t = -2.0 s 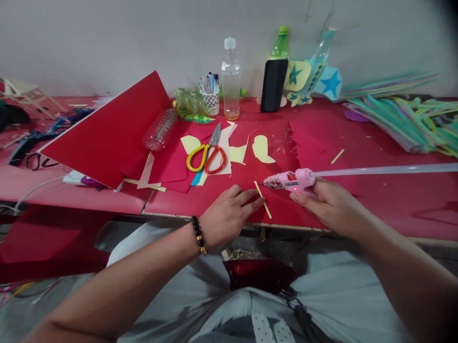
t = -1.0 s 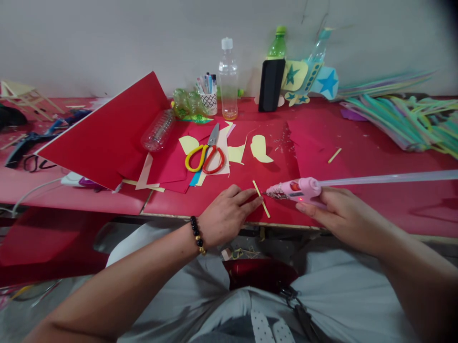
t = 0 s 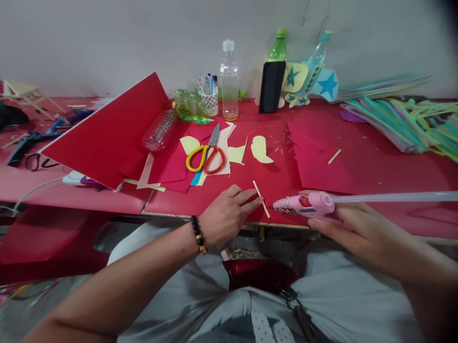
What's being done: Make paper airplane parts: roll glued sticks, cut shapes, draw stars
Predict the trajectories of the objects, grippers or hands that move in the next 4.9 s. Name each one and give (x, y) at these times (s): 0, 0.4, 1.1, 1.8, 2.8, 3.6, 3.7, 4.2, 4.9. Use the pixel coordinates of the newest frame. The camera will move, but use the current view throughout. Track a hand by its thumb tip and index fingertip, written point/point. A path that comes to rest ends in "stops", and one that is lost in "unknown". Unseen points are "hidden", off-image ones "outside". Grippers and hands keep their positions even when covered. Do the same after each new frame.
pink hot glue gun: (311, 204) (312, 209) (315, 209) (305, 196) (291, 178) (323, 173) (351, 166) (395, 154) (367, 189)
right hand: (311, 220)/(298, 217) (313, 225)/(297, 215) (316, 226)/(301, 220) (306, 212)/(290, 195) (290, 190)/(290, 190) (316, 192)/(322, 187) (331, 187)/(344, 190) (382, 174)/(401, 183) (381, 208)/(375, 197)

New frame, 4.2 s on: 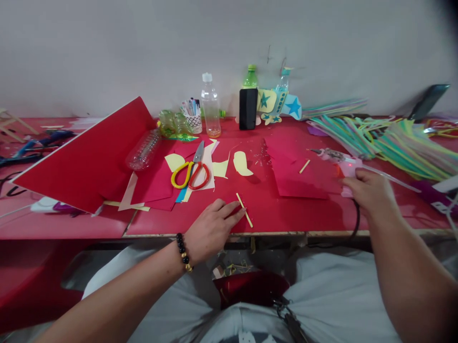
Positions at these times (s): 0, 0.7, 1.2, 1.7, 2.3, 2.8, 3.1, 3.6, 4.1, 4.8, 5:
pink hot glue gun: (345, 164) (332, 194) stops
right hand: (339, 181)/(353, 187) (344, 209)/(340, 200) (282, 242)/(271, 229) (256, 239)/(249, 227) (256, 239)/(249, 226) (258, 234)/(253, 227) (257, 229)/(258, 232) (256, 225)/(258, 232) (259, 225)/(260, 233) stops

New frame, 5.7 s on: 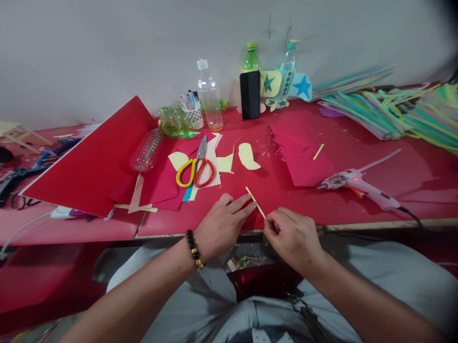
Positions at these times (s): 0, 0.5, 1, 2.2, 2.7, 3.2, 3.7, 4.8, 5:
left hand: (243, 219)/(259, 208) (242, 217)/(257, 206) (243, 216)/(258, 206) (245, 216)/(258, 205) (248, 215)/(258, 202) (247, 215)/(258, 201) (246, 213)/(258, 201) (246, 209)/(255, 196) (246, 209)/(255, 195)
right hand: (272, 219)/(273, 228) (271, 219)/(273, 228) (270, 219)/(271, 226) (265, 224)/(260, 210) (265, 224)/(259, 210) (263, 224)/(257, 207) (265, 222)/(258, 206) (269, 230)/(263, 217) (269, 230)/(262, 216)

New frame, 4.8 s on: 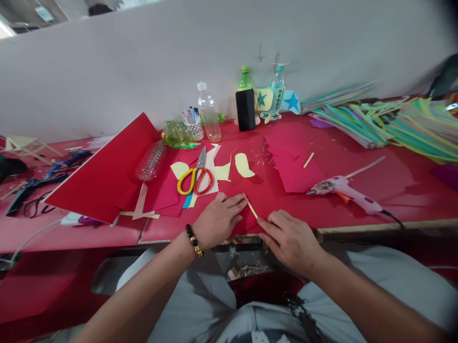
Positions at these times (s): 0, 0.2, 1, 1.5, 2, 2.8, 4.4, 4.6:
thin wooden stick: (253, 210) (253, 210) (249, 210) (236, 196) (226, 195) stops
small red paper piece: (245, 219) (245, 218) (236, 213) (223, 198) (213, 194) stops
thin wooden stick: (308, 160) (308, 160) (308, 160) (308, 160) (308, 160) (308, 160) (276, 203) (268, 212)
small red paper piece: (286, 152) (286, 152) (286, 152) (286, 152) (279, 146) (258, 204) (253, 210) (250, 210)
left hand: (242, 215)/(250, 202) (242, 214)/(250, 201) (232, 232)/(235, 233) (214, 198)/(223, 201) (191, 197)/(206, 202) (243, 218)/(240, 195) (260, 236)/(265, 221) (259, 236)/(266, 220)
right hand: (263, 234)/(257, 222) (263, 234)/(257, 221) (277, 227)/(270, 219) (311, 154)/(299, 148) (291, 138)/(294, 144) (275, 201)/(270, 200) (281, 207)/(272, 211) (269, 218)/(265, 219)

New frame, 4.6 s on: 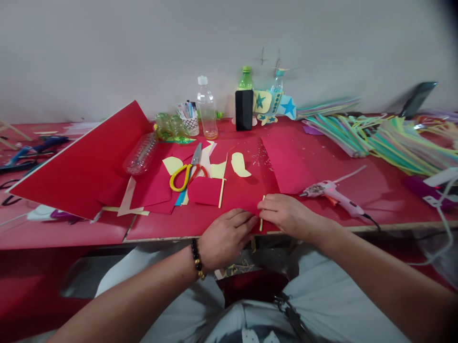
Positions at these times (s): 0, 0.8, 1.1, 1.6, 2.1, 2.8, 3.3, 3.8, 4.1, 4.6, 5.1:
left hand: (253, 236)/(260, 220) (253, 238)/(264, 225) (252, 238)/(264, 226) (252, 236)/(263, 223) (256, 228)/(265, 217) (256, 228)/(263, 215) (253, 223)/(264, 215) stops
right hand: (263, 218)/(259, 219) (278, 215)/(260, 207) (278, 216)/(259, 209) (277, 218)/(259, 210) (288, 220)/(273, 216) (283, 231)/(264, 225) (282, 232)/(264, 227) (289, 229)/(271, 224) (347, 191)/(350, 185) (337, 203)/(338, 194) (328, 201)/(324, 197)

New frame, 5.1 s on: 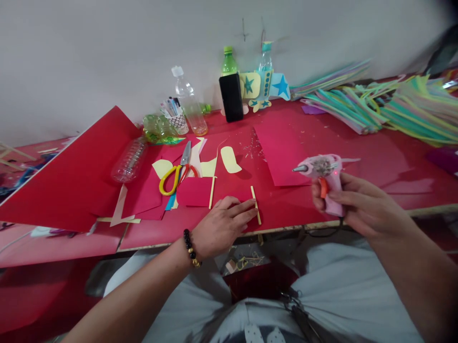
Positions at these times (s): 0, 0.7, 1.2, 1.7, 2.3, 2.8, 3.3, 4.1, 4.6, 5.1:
pink hot glue gun: (326, 171) (312, 180) (304, 184) (301, 186) (298, 188) (299, 189) (291, 186) (291, 192) (294, 197) (298, 204)
right hand: (327, 192)/(322, 187) (306, 197)/(300, 196) (302, 198)/(295, 202) (298, 200)/(304, 215) (294, 201)/(309, 220) (295, 202)/(294, 211) (287, 200)/(294, 211) (289, 205)/(305, 222) (293, 210)/(285, 212) (299, 219)/(317, 236)

